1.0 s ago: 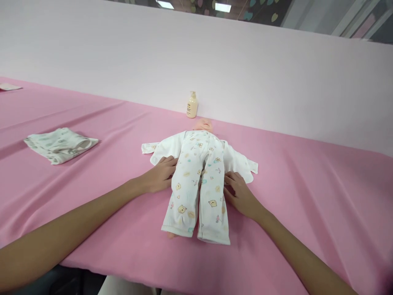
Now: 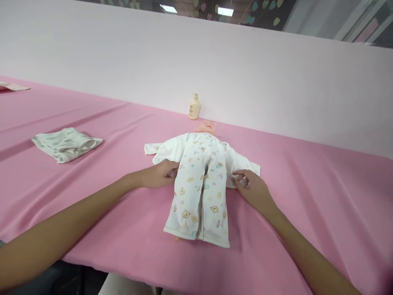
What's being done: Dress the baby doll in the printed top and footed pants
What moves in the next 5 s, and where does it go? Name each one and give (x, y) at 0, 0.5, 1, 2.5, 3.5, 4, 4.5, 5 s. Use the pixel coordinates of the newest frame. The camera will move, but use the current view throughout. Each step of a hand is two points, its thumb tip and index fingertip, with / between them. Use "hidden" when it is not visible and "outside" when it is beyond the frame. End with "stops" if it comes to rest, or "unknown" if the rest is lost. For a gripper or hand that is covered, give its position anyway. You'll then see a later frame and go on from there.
left hand: (182, 178)/(183, 178) (163, 159)/(151, 162) (176, 135)/(174, 133) (200, 148)/(191, 147) (174, 173)/(173, 168) (171, 177)/(172, 173) (204, 153)/(206, 152) (203, 153)/(203, 151)
right hand: (236, 178)/(235, 176) (243, 177)/(255, 183) (247, 149)/(250, 150) (198, 123)/(201, 126) (201, 162)/(202, 158) (207, 174)/(208, 166) (224, 159)/(225, 163) (211, 154)/(211, 155)

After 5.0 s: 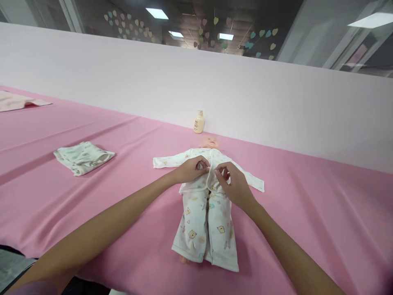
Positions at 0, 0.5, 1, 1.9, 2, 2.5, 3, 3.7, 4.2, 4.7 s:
right hand: (217, 172)/(217, 172) (214, 171)/(214, 166) stops

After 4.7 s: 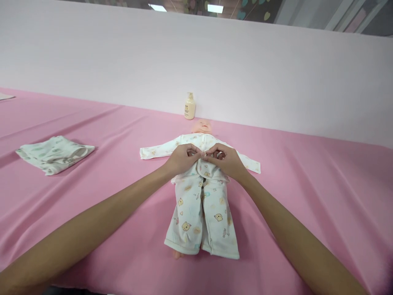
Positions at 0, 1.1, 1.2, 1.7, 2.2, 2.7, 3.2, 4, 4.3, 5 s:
left hand: (208, 154)/(202, 156) (207, 154)/(199, 151) (207, 154)/(199, 151) (203, 155)/(199, 150) (202, 160)/(200, 158) (202, 175)/(197, 175) (202, 143)/(199, 142) (208, 144)/(205, 146) (206, 144)/(204, 145) (204, 144)/(202, 145)
right hand: (204, 156)/(208, 156) (204, 156)/(207, 154) (204, 155)/(205, 153) (203, 181)/(210, 171) (217, 176)/(221, 180) (216, 179)/(220, 182) (205, 150)/(215, 150) (211, 142)/(213, 146) (211, 142)/(208, 143) (205, 144)/(206, 142)

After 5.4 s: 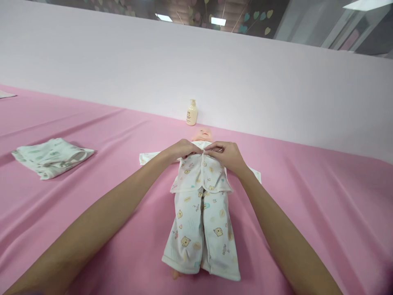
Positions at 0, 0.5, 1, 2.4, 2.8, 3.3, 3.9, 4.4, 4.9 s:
left hand: (203, 154)/(196, 154) (205, 154)/(198, 154) (208, 153)/(197, 156) (207, 152)/(203, 154) (205, 145)/(200, 144) (204, 141)/(204, 141) stops
right hand: (206, 151)/(205, 150) (206, 153)/(207, 151) (205, 153)/(206, 152) (206, 150)/(208, 149) (213, 142)/(210, 137) (207, 140)/(208, 140) (206, 142)/(207, 141) stops

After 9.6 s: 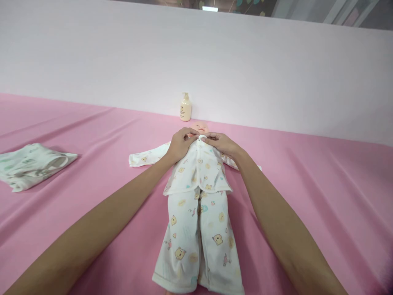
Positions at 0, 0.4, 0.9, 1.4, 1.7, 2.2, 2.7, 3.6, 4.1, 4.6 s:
right hand: (201, 138)/(199, 138) (199, 139)/(200, 138) (198, 140)/(200, 138) (199, 141)/(201, 138) (200, 140)/(201, 138) (202, 140)/(201, 137) (203, 138)/(201, 138) (202, 137)/(204, 130) (202, 137)/(202, 133) (202, 139)/(202, 136)

